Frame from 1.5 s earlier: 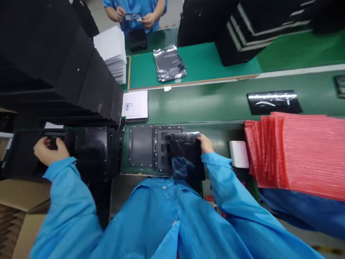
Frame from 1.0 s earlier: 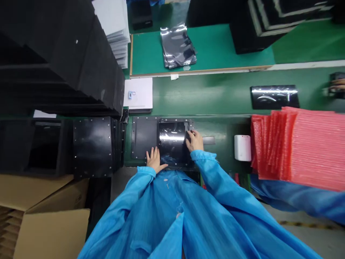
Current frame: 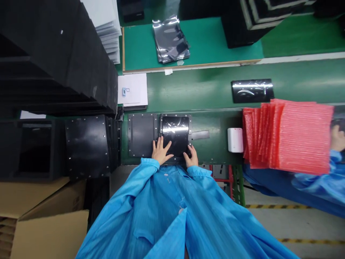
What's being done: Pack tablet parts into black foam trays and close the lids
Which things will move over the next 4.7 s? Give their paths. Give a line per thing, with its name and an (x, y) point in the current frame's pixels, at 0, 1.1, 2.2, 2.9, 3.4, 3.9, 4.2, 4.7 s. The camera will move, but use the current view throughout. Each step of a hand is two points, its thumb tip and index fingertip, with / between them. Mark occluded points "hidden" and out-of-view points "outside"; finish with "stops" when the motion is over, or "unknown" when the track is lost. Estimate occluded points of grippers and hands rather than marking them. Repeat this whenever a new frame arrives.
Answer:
black studded tray lid: (142, 135) (142, 135) (145, 136) (181, 141) (181, 141) (174, 137) hidden hidden
black studded cover plate: (87, 146) (87, 146) (87, 146) (87, 146) (87, 146) (104, 152) (169, 141) (187, 137)
left hand: (172, 153)/(168, 140) (163, 117)/(159, 114) (136, 135)/(129, 135) (171, 165)/(163, 150) (161, 165)/(158, 157) (101, 150)/(91, 147) (155, 139)/(150, 135) (191, 148)/(183, 135)
right hand: (185, 152)/(186, 145) (186, 119)/(184, 116) (181, 135)/(189, 126) (195, 138)/(192, 136) (182, 118)/(185, 113) unknown

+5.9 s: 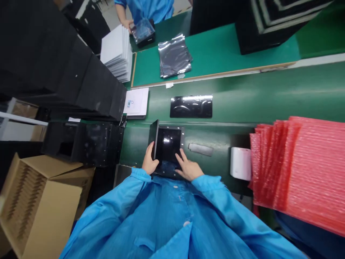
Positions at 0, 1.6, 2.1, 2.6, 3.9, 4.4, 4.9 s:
glossy black tablet panel: (169, 147) (66, 139) (71, 137) (70, 143) stops
glossy black tablet panel: (191, 106) hidden hidden (170, 155) (167, 147) stops
black studded tray lid: (155, 142) (134, 144) stops
left hand: (156, 161)/(154, 141) (69, 143)/(70, 144) (72, 138)/(66, 139) (67, 134)/(63, 129) (157, 126)/(157, 123) (166, 162)/(168, 157) unknown

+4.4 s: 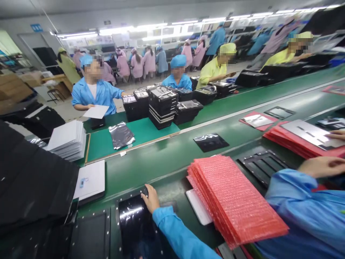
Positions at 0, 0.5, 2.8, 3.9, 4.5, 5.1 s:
black studded tray lid: (91, 236) (91, 236) (141, 234) (135, 217) hidden hidden
black studded cover plate: outside outside outside outside (137, 224) (138, 225)
right hand: (143, 195)/(142, 186) (136, 205)/(130, 201) (142, 189)/(144, 193) (118, 231)/(125, 223) (168, 215)/(164, 200) (167, 221)/(161, 215)

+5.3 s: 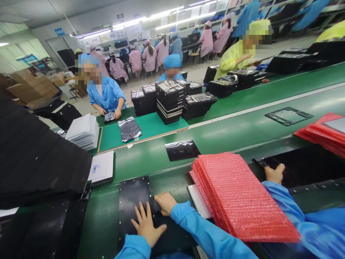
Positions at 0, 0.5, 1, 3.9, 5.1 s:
glossy black tablet panel: (182, 150) (182, 150) (182, 150) (156, 150) (141, 206)
black studded tray lid: hidden (117, 216) (110, 218) (98, 222) (98, 222)
left hand: (152, 222)/(143, 200) (117, 230)/(111, 205) (100, 225)/(96, 210) unknown
right hand: (163, 209)/(158, 202) (156, 223)/(149, 205) (133, 203)/(135, 202) (166, 145)/(167, 146) (151, 231)/(157, 224)

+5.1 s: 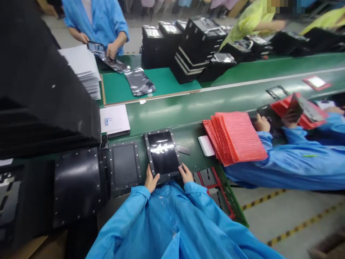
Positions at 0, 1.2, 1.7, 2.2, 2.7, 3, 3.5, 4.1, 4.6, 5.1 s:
glossy black tablet panel: (163, 153) (163, 156) (165, 155) (165, 154) (165, 154) (170, 149) stops
black studded tray lid: (125, 166) (125, 166) (125, 166) (133, 165) (140, 165) (157, 159) (169, 155) (169, 157) (166, 151) (164, 154)
black studded cover plate: (77, 183) (77, 183) (77, 183) (77, 183) (77, 183) (77, 183) (77, 183) (77, 183) (84, 186) (123, 169)
left hand: (158, 175)/(149, 164) (173, 181)/(174, 174) (161, 176)/(160, 168) (132, 169)/(123, 163) (132, 166)/(129, 164) (170, 173)/(162, 165) (174, 177)/(163, 164) (158, 185)/(154, 177) (73, 182)/(64, 182) (107, 176)/(103, 174)
right hand: (177, 167)/(179, 163) (168, 134)/(165, 130) (162, 143)/(156, 141) (166, 171)/(162, 166) (164, 175)/(159, 169) (163, 160)/(169, 167) (177, 151)/(184, 157) (171, 126)/(165, 131) (151, 144)/(148, 141) (139, 161)/(139, 158)

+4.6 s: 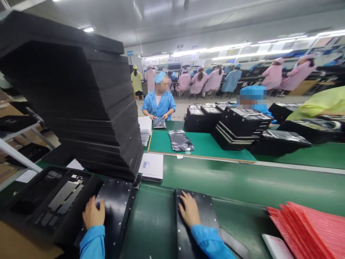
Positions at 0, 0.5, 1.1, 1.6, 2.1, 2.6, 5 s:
glossy black tablet panel: (205, 224) (205, 224) (205, 224) (205, 224) (205, 224) (195, 223) (39, 186)
black studded tray lid: (197, 223) (195, 225) hidden hidden (196, 221) (173, 225) (146, 218)
black studded cover plate: (111, 212) (143, 218) (196, 232) (193, 229) hidden hidden hidden
left hand: (107, 202)/(102, 198) (128, 215)/(125, 212) (185, 222)/(178, 208) (216, 258)/(201, 224) (210, 249)/(193, 210) (179, 228)/(175, 212) (49, 190)/(44, 186)
right hand: (180, 204)/(178, 198) (162, 216)/(164, 214) (228, 231)/(226, 219) (228, 243)/(218, 230) (223, 227)/(218, 212) (209, 232)/(208, 214) unknown

